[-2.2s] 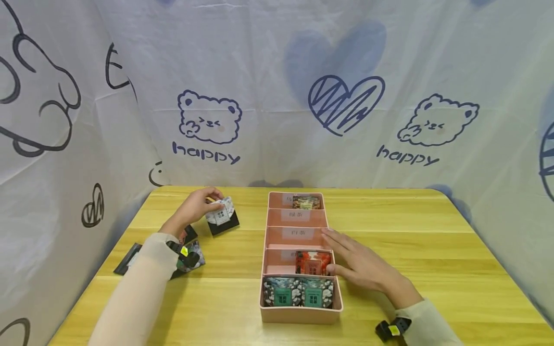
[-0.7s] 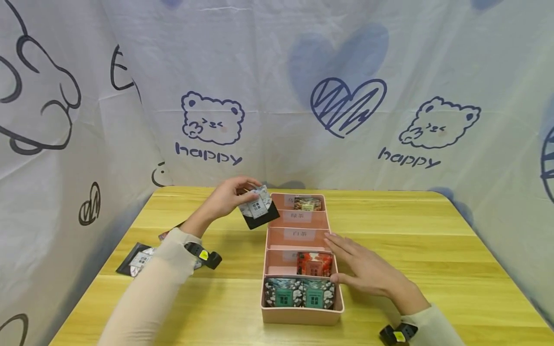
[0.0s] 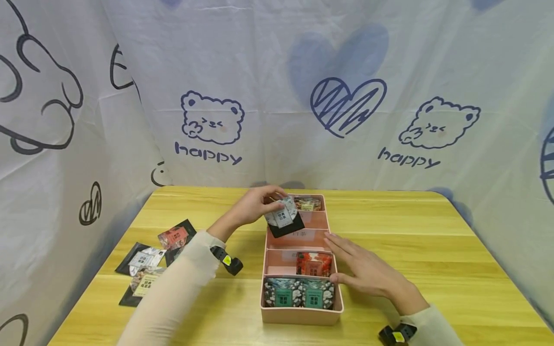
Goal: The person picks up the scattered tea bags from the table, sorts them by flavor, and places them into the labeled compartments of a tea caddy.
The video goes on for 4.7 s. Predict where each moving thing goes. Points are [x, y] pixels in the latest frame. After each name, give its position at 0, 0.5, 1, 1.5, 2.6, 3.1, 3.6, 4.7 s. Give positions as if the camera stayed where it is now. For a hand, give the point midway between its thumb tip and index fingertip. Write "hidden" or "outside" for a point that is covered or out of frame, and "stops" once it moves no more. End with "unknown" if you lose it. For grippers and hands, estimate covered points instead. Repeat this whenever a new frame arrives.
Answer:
white and black tea bag: [283, 217] [284, 228] [282, 235] [285, 241] stops
left hand: [284, 200] [288, 210] [289, 221] [292, 230] [280, 228] [257, 226] [236, 227] [202, 242]

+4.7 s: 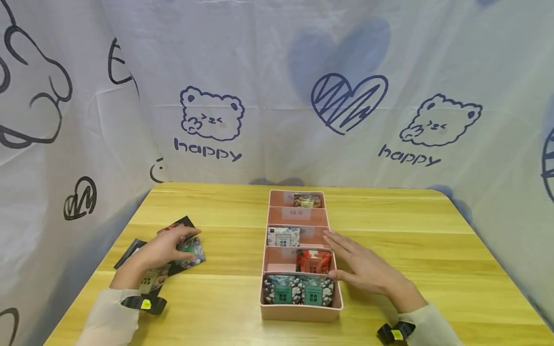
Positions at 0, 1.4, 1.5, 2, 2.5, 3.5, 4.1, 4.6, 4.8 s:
green and black tea bag: [186, 255] [188, 255] [189, 255] [194, 254] [197, 251] [204, 238] [219, 228] [232, 220] [238, 216]
left hand: [202, 240] [205, 243] [206, 243] [207, 237] [207, 233] [209, 223] [223, 212] [235, 205] [241, 202]

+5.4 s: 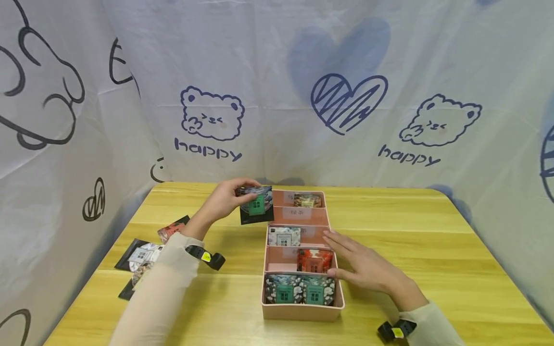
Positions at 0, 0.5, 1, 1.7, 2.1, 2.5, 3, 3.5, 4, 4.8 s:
green and black tea bag: [256, 205] [274, 197] [287, 196] [295, 207] [298, 211] [301, 214] stops
left hand: [258, 191] [273, 184] [287, 184] [295, 195] [298, 198] [300, 202] [300, 210] [299, 212] [292, 203] [253, 202]

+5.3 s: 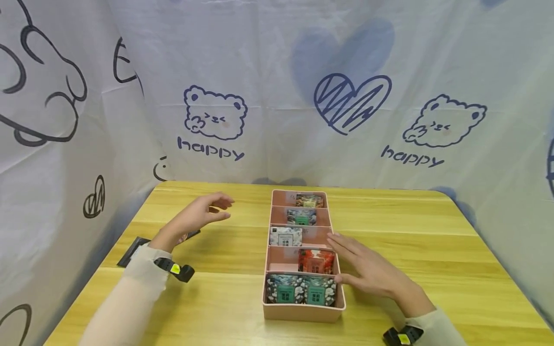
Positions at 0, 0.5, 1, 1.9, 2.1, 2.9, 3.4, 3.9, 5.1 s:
red and black tea bag: [184, 237] [184, 237] [184, 237] [181, 231] [181, 230] [183, 229] [186, 226] [191, 214] [214, 203]
left hand: [233, 207] [212, 211] [193, 218] [182, 226] [181, 227] [184, 225] [185, 219] [188, 206] [208, 191]

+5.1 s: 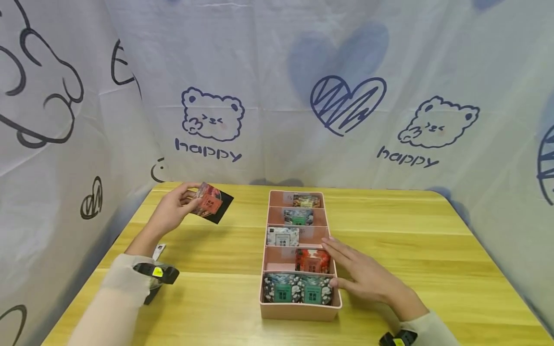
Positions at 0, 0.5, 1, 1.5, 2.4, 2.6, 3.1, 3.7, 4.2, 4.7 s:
red and black tea bag: [211, 203] [227, 203] [243, 206] [258, 213] [279, 233] [281, 238] [284, 248] [282, 257] stops
left hand: [205, 192] [222, 190] [240, 192] [256, 196] [279, 214] [282, 219] [287, 228] [288, 240] [290, 243] [291, 246]

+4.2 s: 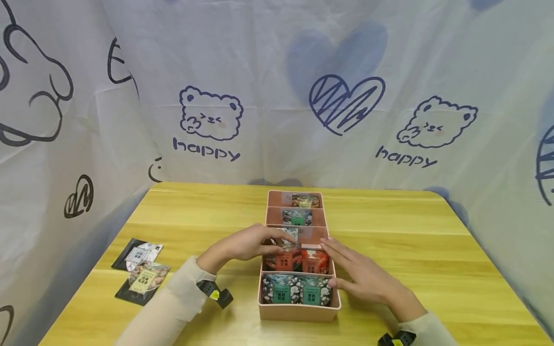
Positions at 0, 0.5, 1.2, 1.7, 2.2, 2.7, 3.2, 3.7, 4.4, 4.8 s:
left hand: [289, 243] [290, 246] [285, 248] [275, 240] [253, 236] [219, 234] [186, 237] [173, 250] [166, 264] [166, 267]

